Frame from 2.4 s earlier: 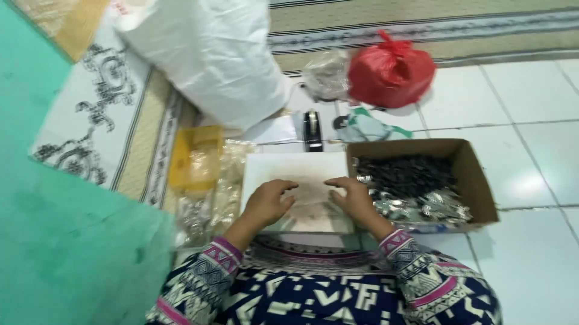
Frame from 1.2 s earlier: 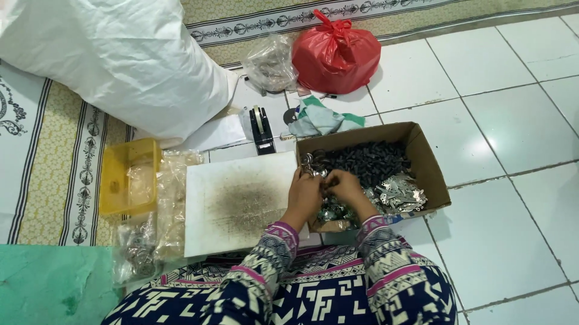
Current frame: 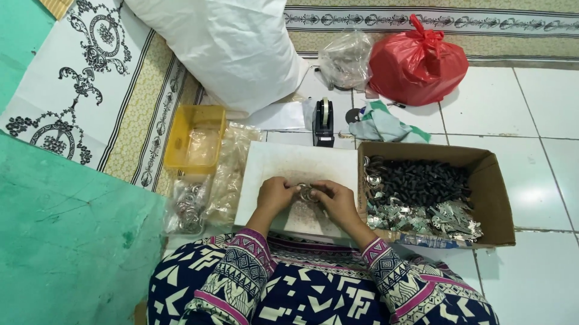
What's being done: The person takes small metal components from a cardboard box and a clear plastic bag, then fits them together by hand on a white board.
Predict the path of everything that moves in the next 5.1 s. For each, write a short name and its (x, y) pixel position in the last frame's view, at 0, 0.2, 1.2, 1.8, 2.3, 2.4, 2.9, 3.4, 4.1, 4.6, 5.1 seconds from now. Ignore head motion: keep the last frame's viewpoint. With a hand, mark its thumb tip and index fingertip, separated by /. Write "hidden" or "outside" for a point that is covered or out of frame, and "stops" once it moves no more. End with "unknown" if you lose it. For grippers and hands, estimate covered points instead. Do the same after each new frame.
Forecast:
bunch of round metal discs: hidden hidden hidden (386, 173) (322, 180) (314, 181) (298, 190) (305, 188) (315, 185) stops
bunch of round metal discs: hidden hidden hidden hidden hidden hidden hidden hidden hidden (392, 163) (361, 163)
left hand: (296, 190)/(289, 191) (293, 176)/(289, 178) (376, 176)/(370, 173) (384, 169)/(378, 167) (315, 184)/(311, 171) (305, 186)/(299, 171) (286, 177)/(278, 165) (335, 177)/(338, 170) (379, 173)/(375, 169) (386, 162)/(385, 163) (350, 164)/(349, 153)
right hand: (313, 195)/(312, 185) (331, 187)/(328, 176) (376, 189)/(375, 189) (377, 181)/(381, 172) (324, 191)/(324, 182) (316, 192)/(317, 183) (311, 195)/(312, 181) (376, 170)/(377, 161) (389, 172)/(387, 159) (395, 167)/(396, 154) (370, 169)/(384, 149)

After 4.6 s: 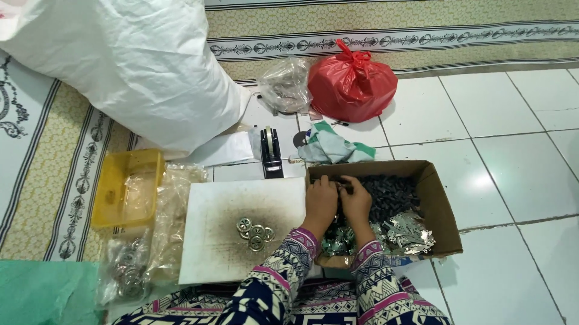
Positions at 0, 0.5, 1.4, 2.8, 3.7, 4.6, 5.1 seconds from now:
bunch of round metal discs: (340, 187) (307, 194) (257, 231) (255, 226) (255, 226) hidden hidden
bunch of round metal discs: hidden hidden hidden hidden hidden (310, 198) (258, 230)
left hand: (330, 190)/(330, 192) (294, 198)/(292, 186) (246, 234)/(246, 230) (226, 224)/(229, 214) (326, 202)/(322, 192) (305, 202)/(302, 199) (245, 234)/(243, 229)
right hand: (342, 191)/(341, 178) (312, 204)/(324, 180) (259, 240)/(263, 229) (273, 226)/(274, 217) (342, 203)/(336, 195) (316, 202)/(316, 192) (262, 235)/(264, 213)

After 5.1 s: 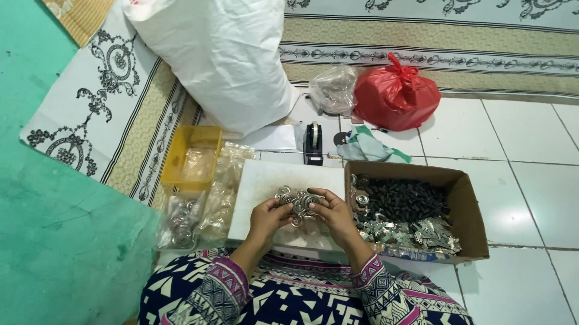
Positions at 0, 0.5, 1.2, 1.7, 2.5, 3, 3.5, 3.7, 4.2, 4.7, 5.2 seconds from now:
bunch of round metal discs: (303, 204) (293, 204) (291, 209) hidden hidden hidden hidden hidden hidden hidden hidden
bunch of round metal discs: hidden hidden hidden hidden hidden hidden (372, 184) (377, 182) (372, 184) (328, 199) (301, 198)
left hand: (291, 206)/(287, 203) (291, 209)/(283, 201) (273, 203)/(265, 195) (314, 203)/(316, 194) (359, 189)/(360, 172) (360, 183)/(359, 181) (375, 178)/(369, 169) (372, 187)/(366, 173) (369, 184)/(366, 179) (325, 196)/(320, 192) (299, 202)/(297, 196)
right hand: (308, 207)/(310, 190) (304, 210)/(305, 194) (307, 209)/(306, 194) (345, 197)/(343, 185) (373, 192)/(369, 179) (372, 187)/(368, 179) (373, 185)/(377, 177) (384, 182)/(387, 175) (380, 186)/(382, 179) (333, 201)/(333, 192) (306, 208)/(311, 200)

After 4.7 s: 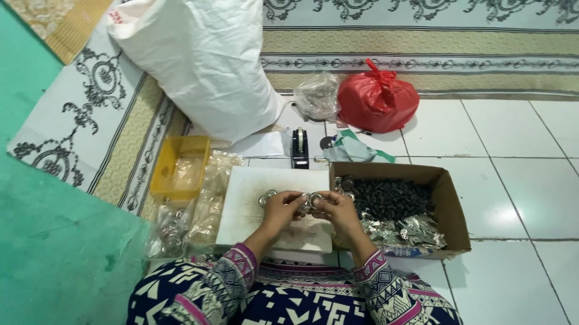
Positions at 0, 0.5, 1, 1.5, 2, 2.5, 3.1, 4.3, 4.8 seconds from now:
bunch of round metal discs: (309, 201) (284, 202) (284, 202) (279, 206) hidden hidden hidden hidden hidden
bunch of round metal discs: hidden hidden hidden hidden hidden hidden hidden (297, 193) (277, 201)
left hand: (305, 199)/(302, 195) (281, 206)/(280, 200) (279, 206)/(278, 199) (257, 200)/(260, 196) (279, 192)/(283, 183) (360, 201)/(362, 198) (350, 205)/(348, 199) (290, 196)/(291, 189) (258, 202)/(257, 196)
right hand: (314, 204)/(315, 194) (288, 211)/(294, 204) (288, 207)/(291, 195) (292, 211)/(290, 198) (327, 192)/(325, 180) (364, 203)/(361, 193) (358, 200)/(353, 189) (299, 201)/(301, 197) (288, 211)/(289, 197)

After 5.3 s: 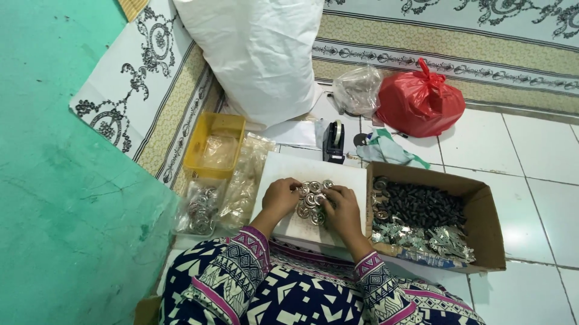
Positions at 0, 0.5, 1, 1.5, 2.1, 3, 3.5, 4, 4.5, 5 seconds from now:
small clear plastic bag: hidden hidden hidden hidden (227, 216) (316, 208) (304, 203) (304, 209) stops
left hand: (297, 194)/(299, 188) (227, 182)/(226, 173) (233, 199)/(233, 189) (237, 202)/(240, 200) (241, 181)/(238, 197) (300, 201)/(304, 200) (297, 201)/(296, 186) (298, 216)/(297, 206) (291, 212)/(286, 209) (291, 207)/(290, 202)
right hand: (322, 202)/(322, 193) (254, 193)/(252, 184) (237, 200)/(236, 185) (239, 198)/(239, 199) (230, 203)/(227, 201) (325, 197)/(328, 189) (311, 206)/(318, 188) (313, 210)/(321, 186) (299, 219)/(313, 182) (302, 211)/(329, 173)

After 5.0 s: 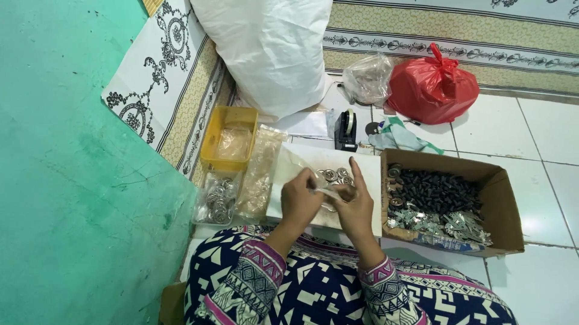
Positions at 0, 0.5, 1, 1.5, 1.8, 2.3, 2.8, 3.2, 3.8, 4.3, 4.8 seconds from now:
small clear plastic bag: (326, 191) (326, 186) (313, 183) (259, 162) (318, 190) (316, 180) (317, 179) (317, 179) (309, 174) (309, 174) (315, 178)
small stack of dark metal discs: hidden hidden hidden hidden hidden (336, 185) (340, 173) (344, 167) (321, 166) (320, 170) (314, 175)
left hand: (317, 193)/(315, 188) (316, 198)/(312, 168) (301, 190)/(307, 192) (257, 164)/(258, 156) (315, 199)/(311, 192) (312, 185)/(310, 175) (311, 184)/(310, 175) (312, 183)/(312, 172) (316, 176)/(317, 156) (318, 178)/(320, 159) (308, 179)/(304, 160)
right hand: (327, 196)/(354, 158) (322, 199)/(342, 161) (312, 189)/(320, 151) (332, 183)/(337, 160) (327, 204)/(324, 175) (333, 190)/(332, 180) (348, 179)/(347, 171) (352, 172)/(355, 164) (326, 175)/(330, 165) (322, 181)/(326, 167) (324, 183)/(325, 173)

